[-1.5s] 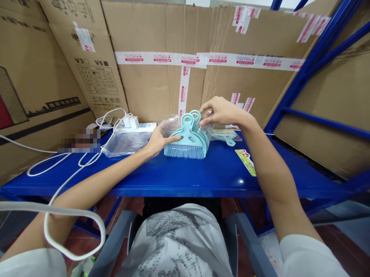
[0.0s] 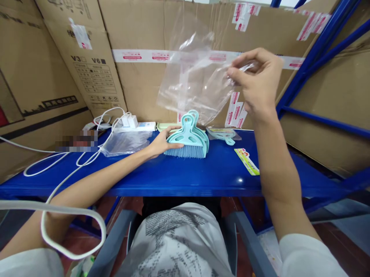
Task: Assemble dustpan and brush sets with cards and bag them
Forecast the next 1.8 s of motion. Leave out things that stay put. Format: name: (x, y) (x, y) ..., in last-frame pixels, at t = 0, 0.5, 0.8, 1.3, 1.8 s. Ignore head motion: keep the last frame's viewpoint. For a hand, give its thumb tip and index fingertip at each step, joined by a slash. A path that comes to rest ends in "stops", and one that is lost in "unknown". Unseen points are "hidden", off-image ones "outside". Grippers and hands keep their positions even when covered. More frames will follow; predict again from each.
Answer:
clear plastic bag: (195, 77) (207, 71) (195, 92) (187, 103) (173, 108)
light blue hand brush: (186, 142) (189, 157) stops
light blue dustpan: (199, 141) (200, 164) stops
left hand: (184, 146)/(181, 128) (188, 156)/(187, 143) (189, 154)/(188, 140) (186, 142)/(186, 136) (169, 121)/(164, 116)
right hand: (226, 70)/(234, 63) (224, 74)/(224, 67) (211, 77)/(215, 72) (199, 94)/(200, 84) (189, 115)/(185, 106)

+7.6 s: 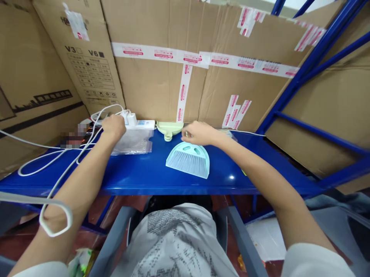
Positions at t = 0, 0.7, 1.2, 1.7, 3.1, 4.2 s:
light blue hand brush: (188, 158) (188, 158) (186, 145) (179, 136) (188, 156) (190, 143)
light blue dustpan: (200, 165) (198, 168) (192, 152) (180, 138) (157, 117) (176, 140)
light blue hand brush: hidden hidden (190, 161) (190, 161) (190, 161) (192, 146)
light blue dustpan: hidden hidden (193, 164) (193, 164) (193, 164) (184, 152)
right hand: (182, 138)/(183, 139) (189, 161)/(187, 149) (187, 148)/(185, 136) (180, 138)/(180, 127) (182, 152)/(188, 149) (182, 140)/(187, 135)

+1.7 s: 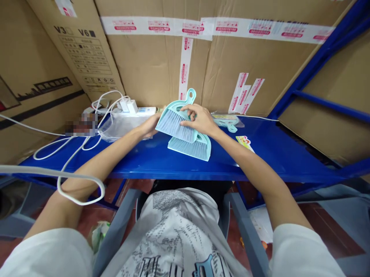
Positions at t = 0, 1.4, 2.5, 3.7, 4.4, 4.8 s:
light blue hand brush: (178, 121) (189, 142) (188, 129) (194, 132) (219, 139) (220, 150)
light blue dustpan: (179, 123) (156, 102) (174, 125) (183, 122) (162, 97) (176, 110)
light blue hand brush: (191, 145) (191, 145) (191, 132) (196, 136) (220, 143) (220, 153)
light blue dustpan: (194, 150) (194, 150) (183, 138) (188, 143) (158, 101) (161, 108)
left hand: (171, 108)/(178, 116) (143, 100)/(142, 97) (181, 119)/(185, 116) (182, 126)/(190, 120) (147, 98)/(149, 93) (155, 100)/(150, 97)
right hand: (180, 124)/(180, 112) (184, 138)/(191, 136) (182, 125)/(188, 121) (183, 132)/(187, 127) (212, 129)/(215, 132) (209, 146)/(211, 149)

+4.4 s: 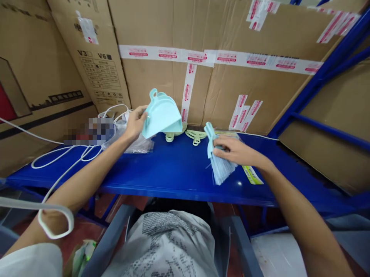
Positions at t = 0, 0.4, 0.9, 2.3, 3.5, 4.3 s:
light blue hand brush: (219, 158) (219, 169) (220, 165) (220, 165) (220, 166) (203, 113)
light blue dustpan: (165, 114) (175, 127) (182, 141) (172, 122) (173, 127) (173, 127)
light blue hand brush: (220, 162) (220, 172) (221, 167) (221, 167) (220, 168) (204, 115)
light blue dustpan: (161, 118) (161, 123) (169, 139) (172, 119) (173, 125) (173, 125)
left hand: (151, 114)/(153, 110) (158, 116)/(154, 112) (166, 121)/(163, 121) (160, 132)/(161, 128) (171, 139)/(173, 134) (170, 140)/(173, 133)
right hand: (212, 149)/(215, 150) (208, 164)/(211, 167) (194, 127)/(182, 114) (178, 125)/(181, 128) (202, 156)/(198, 152) (201, 117)/(196, 116)

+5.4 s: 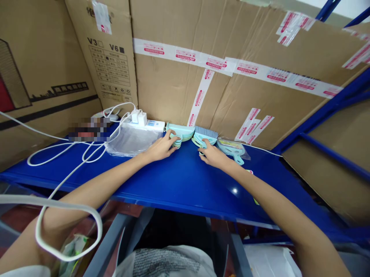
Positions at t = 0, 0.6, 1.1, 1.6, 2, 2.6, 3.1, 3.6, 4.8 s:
blue dustpan and brush set with card: (232, 148) (232, 148) (232, 148) (232, 148) (231, 149) (249, 153) (241, 155) (216, 165) (209, 162)
clear plastic bag: (242, 152) (242, 152) (242, 152) (242, 152) (225, 148) (240, 153) (231, 160) (216, 173) (211, 171)
left hand: (176, 147)/(179, 140) (176, 146)/(180, 140) (176, 145)/(179, 140) (178, 143)/(179, 134) (173, 136)/(175, 131) (171, 135)/(175, 130) (179, 142)/(185, 138) (190, 163)/(202, 160) (186, 157)/(195, 156)
right hand: (201, 155)/(199, 151) (200, 154)/(201, 152) (201, 154)/(198, 145) (231, 152)/(235, 149) (234, 158)/(240, 151) (270, 157)/(267, 152) (261, 148)/(260, 145) (234, 149)/(231, 147) (229, 151)/(227, 149)

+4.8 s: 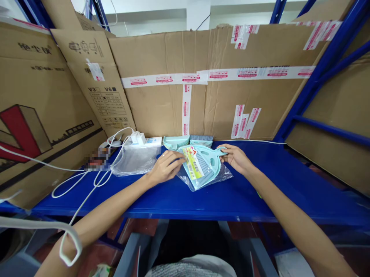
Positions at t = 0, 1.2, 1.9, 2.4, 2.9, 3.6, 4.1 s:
blue dustpan and brush set with card: (202, 165) (203, 166) (203, 166) (201, 176) (166, 142) (96, 110) (114, 113)
clear plastic bag: (207, 173) (208, 175) (208, 175) (209, 190) (215, 146) (137, 152) (134, 159)
left hand: (179, 164)/(186, 161) (180, 166)/(189, 161) (183, 168)/(188, 164) (181, 174)/(190, 171) (149, 144)/(151, 137) (92, 126)/(92, 130) (102, 122)/(101, 124)
right hand: (219, 150)/(218, 149) (218, 151)/(218, 150) (220, 151)/(218, 150) (211, 156)/(208, 166) (231, 139)/(229, 145) (154, 138)/(152, 139) (147, 148)/(145, 146)

